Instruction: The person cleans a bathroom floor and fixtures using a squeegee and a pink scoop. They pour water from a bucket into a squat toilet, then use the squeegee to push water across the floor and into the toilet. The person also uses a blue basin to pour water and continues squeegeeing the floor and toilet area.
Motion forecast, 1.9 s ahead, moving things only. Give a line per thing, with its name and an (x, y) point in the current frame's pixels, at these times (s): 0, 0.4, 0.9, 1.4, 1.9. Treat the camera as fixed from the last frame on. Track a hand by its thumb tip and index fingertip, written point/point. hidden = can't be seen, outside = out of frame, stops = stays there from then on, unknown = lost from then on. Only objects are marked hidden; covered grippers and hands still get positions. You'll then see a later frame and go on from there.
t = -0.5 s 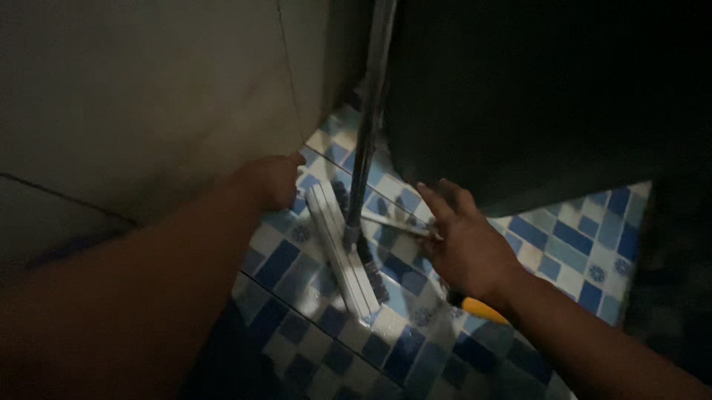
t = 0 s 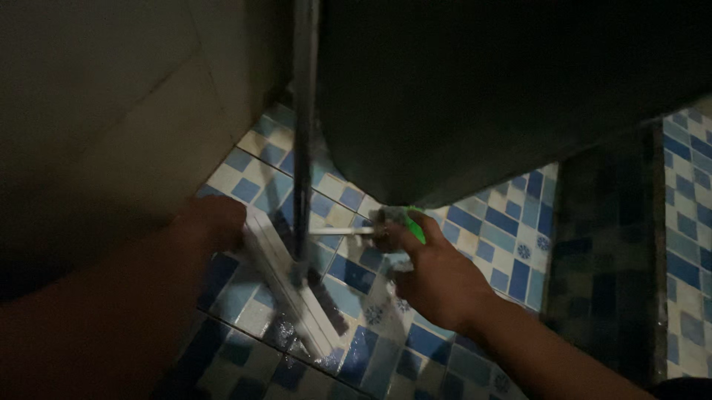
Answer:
long-handled floor brush with white head: (296, 283) (332, 234) (291, 180) (266, 263) (266, 263)
white-handled toilet brush with dark bristles: (339, 231) (367, 229) (266, 171) (201, 226) (275, 361)
left hand: (237, 237)/(237, 219) (243, 205)/(240, 199) (240, 198)/(223, 196) (167, 262)/(163, 261) outside/(261, 379)
right hand: (398, 285)/(392, 221) (399, 278)/(396, 232) (379, 256)/(383, 226) (415, 254)/(441, 234) unknown

